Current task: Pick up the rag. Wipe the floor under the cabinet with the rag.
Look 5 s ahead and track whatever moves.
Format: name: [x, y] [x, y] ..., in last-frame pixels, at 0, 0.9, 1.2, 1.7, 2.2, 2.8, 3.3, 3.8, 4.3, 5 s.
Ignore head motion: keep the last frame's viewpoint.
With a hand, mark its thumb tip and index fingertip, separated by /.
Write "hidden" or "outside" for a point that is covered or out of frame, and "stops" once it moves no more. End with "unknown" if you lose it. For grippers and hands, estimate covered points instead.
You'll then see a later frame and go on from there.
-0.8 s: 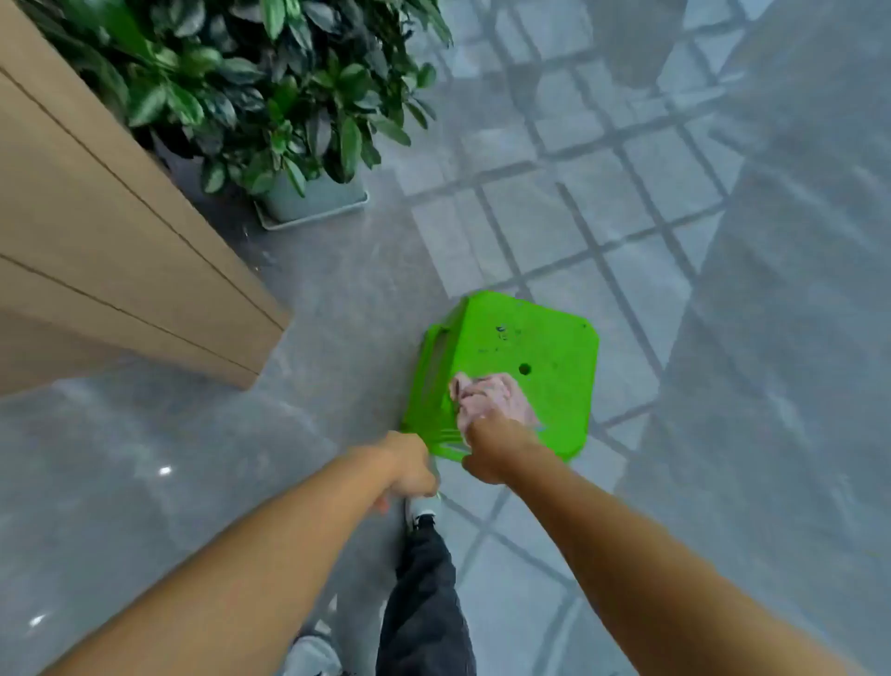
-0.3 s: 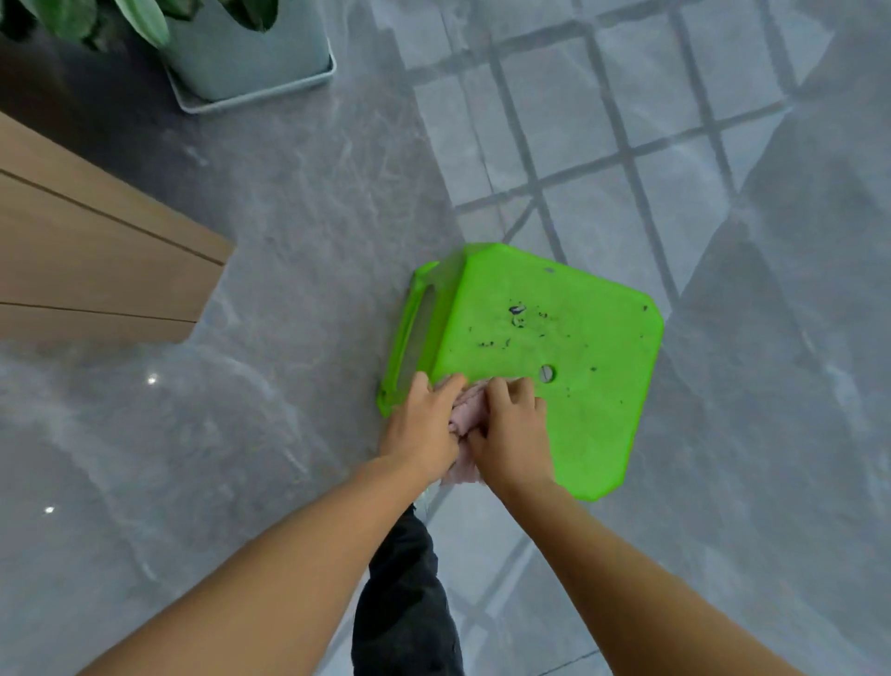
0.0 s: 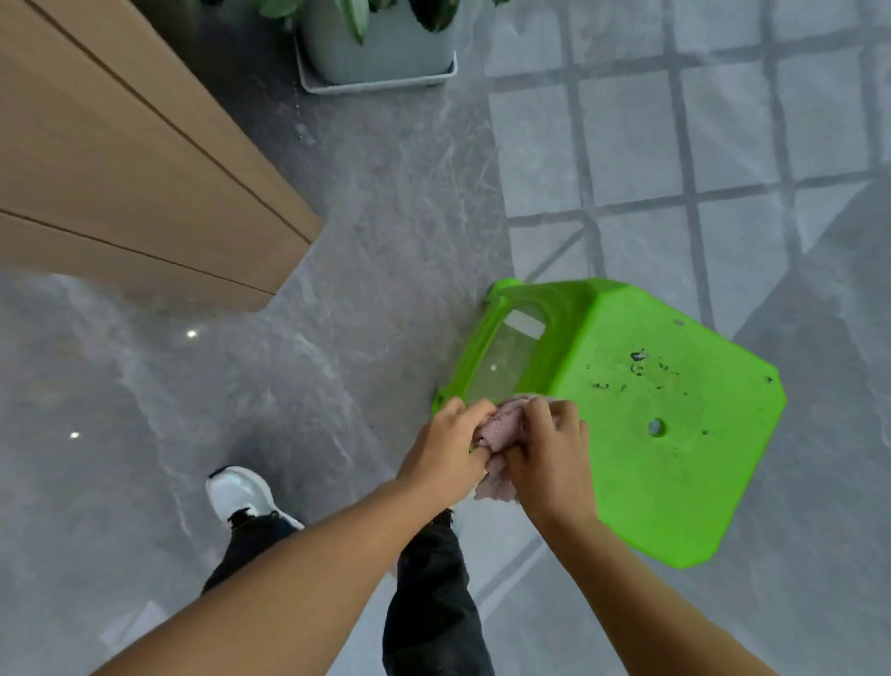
pink and green rag: [501, 439] [292, 297] [306, 279] [327, 260] [364, 229] [246, 334] [107, 263] [215, 330] [183, 281] [252, 345]
left hand: [482, 445]/[494, 421] [292, 338]/[268, 321] [289, 341]/[266, 321] [288, 340]/[263, 319] [287, 341]/[264, 320] [184, 376]/[151, 380] stops
right hand: [524, 454]/[523, 424] [291, 311]/[289, 285] [316, 288]/[310, 270] [297, 285]/[316, 248] [341, 253]/[366, 230] [249, 380]/[237, 340] [93, 302]/[87, 265] [214, 369]/[205, 329] [146, 316]/[174, 275] [237, 382]/[242, 339]

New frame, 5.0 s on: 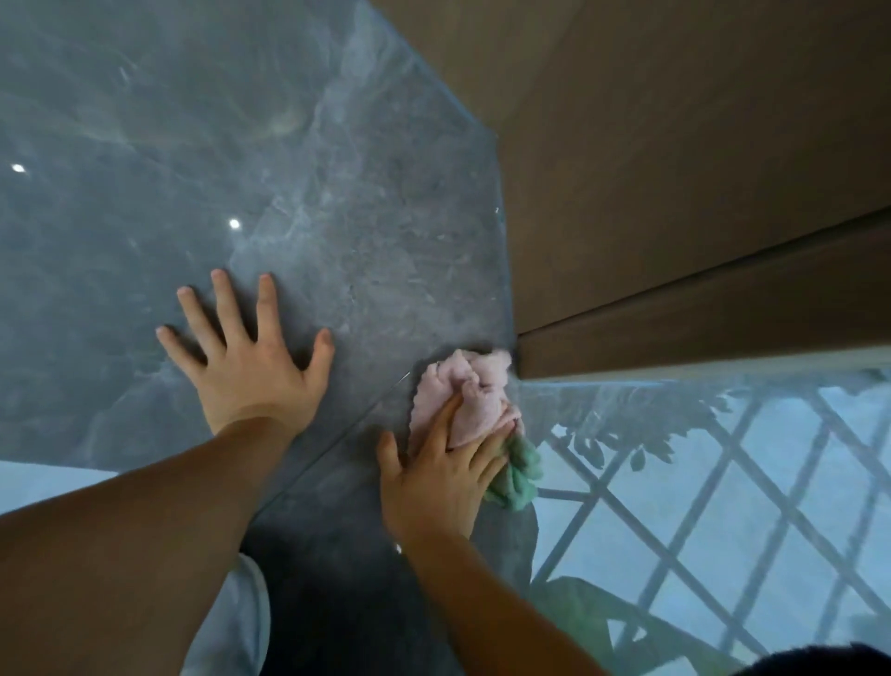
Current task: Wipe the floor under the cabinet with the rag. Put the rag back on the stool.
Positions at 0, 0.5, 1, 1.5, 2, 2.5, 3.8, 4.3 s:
pink and green rag: [473, 414] [443, 350] [706, 457] [435, 412] [621, 431] [494, 380] outside hidden
left hand: [322, 330]/[260, 281] [321, 332]/[258, 280] [323, 330]/[261, 280] [319, 331]/[259, 278] [319, 327]/[257, 276] [317, 326]/[254, 277] outside unknown
right hand: [383, 434]/[467, 389] [385, 422]/[424, 348] [635, 418]/[683, 433] [457, 479]/[449, 436] [564, 393]/[614, 401] [387, 403]/[459, 367] outside unknown

